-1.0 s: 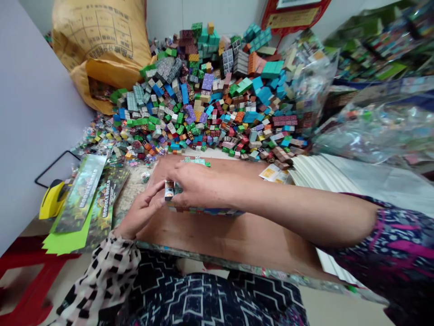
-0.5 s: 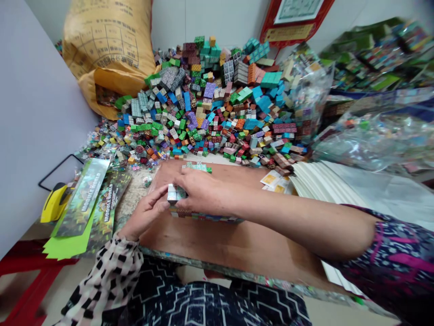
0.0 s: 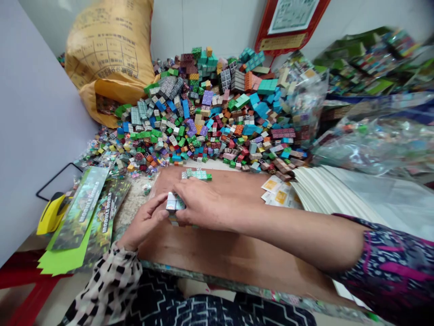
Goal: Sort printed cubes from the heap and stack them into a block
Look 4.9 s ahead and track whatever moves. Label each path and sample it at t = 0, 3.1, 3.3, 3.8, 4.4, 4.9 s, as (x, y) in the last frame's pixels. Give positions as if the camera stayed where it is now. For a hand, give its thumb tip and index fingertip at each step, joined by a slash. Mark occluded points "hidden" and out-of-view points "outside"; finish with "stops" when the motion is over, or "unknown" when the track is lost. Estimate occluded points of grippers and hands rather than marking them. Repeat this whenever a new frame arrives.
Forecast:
purple cube cluster: (191, 128) (199, 123) (208, 128) (208, 176) (210, 183) (209, 186)
yellow and tan cube cluster: (199, 123) (202, 120) (212, 126) (219, 152) (227, 184) (228, 181)
left hand: (168, 209)/(170, 193) (197, 132)/(194, 118) (206, 140)/(203, 124) (197, 190)/(202, 181) (199, 195)/(204, 190) (198, 196)/(199, 188)
right hand: (178, 213)/(177, 203) (200, 130)/(199, 123) (207, 138)/(208, 131) unknown

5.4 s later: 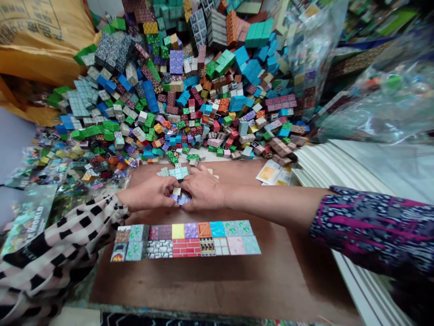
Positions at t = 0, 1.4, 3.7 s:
left hand: (179, 204)/(178, 195) (179, 203)/(175, 189) (147, 197)/(148, 193)
right hand: (184, 205)/(186, 194) (184, 204)/(185, 198) (241, 183)/(221, 177)

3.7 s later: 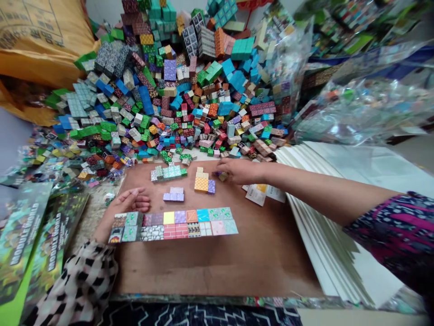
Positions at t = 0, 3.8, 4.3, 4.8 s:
right hand: (229, 180)/(211, 175) (214, 195)/(212, 182) (212, 182)/(214, 176) (217, 170)/(210, 167)

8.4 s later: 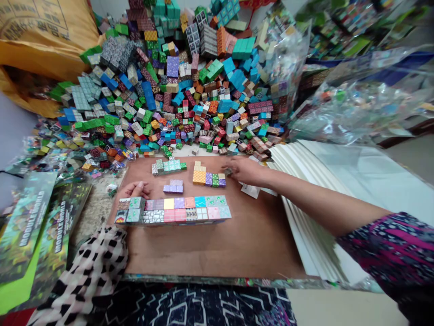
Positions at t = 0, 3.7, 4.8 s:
right hand: (231, 173)/(221, 169) (221, 188)/(210, 176) (212, 188)/(213, 179)

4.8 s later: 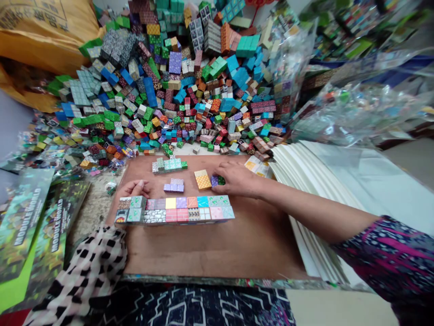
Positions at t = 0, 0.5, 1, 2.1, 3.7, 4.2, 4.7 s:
yellow and tan cube cluster: (202, 179) (203, 180) (217, 154) (234, 275) (157, 207) stops
green speckled cubes: (221, 181) (221, 182) (221, 183) (221, 183) (217, 179) (216, 179) (232, 165)
left hand: (145, 181)/(148, 184) (146, 181)/(148, 184) (146, 180)/(148, 184) (142, 257)/(136, 240) (146, 222)/(138, 192) (146, 221)/(138, 191) (144, 223)/(131, 178)
right hand: (213, 187)/(214, 178) (202, 190)/(200, 174) (210, 164)/(211, 158) (231, 269)/(223, 247) (224, 186)/(219, 164) (205, 184)/(206, 176) (223, 180)/(214, 159)

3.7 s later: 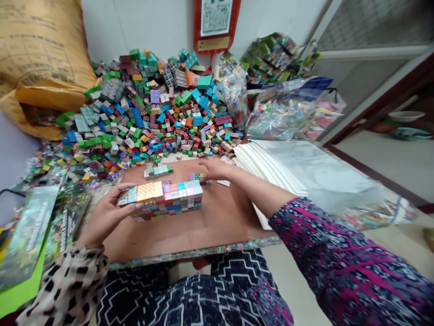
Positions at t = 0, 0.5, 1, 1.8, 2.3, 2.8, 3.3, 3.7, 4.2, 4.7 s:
green speckled cubes: (197, 177) (197, 177) (203, 161) (176, 187) stops
left hand: (143, 202)/(136, 187) (143, 203)/(136, 186) (142, 203)/(130, 177) (141, 207)/(136, 184) (140, 206)/(135, 185) (135, 205)/(133, 186) (130, 202)/(134, 185) (135, 209)/(132, 183) (133, 207)/(134, 188) (127, 210)/(125, 185)
right hand: (203, 180)/(198, 165) (189, 182)/(190, 176) (199, 173)/(191, 160) (169, 204)/(159, 180) (161, 200)/(157, 176) (180, 202)/(179, 179) (180, 199)/(179, 183) (181, 203)/(179, 177) (182, 203)/(179, 175) (211, 202)/(211, 195)

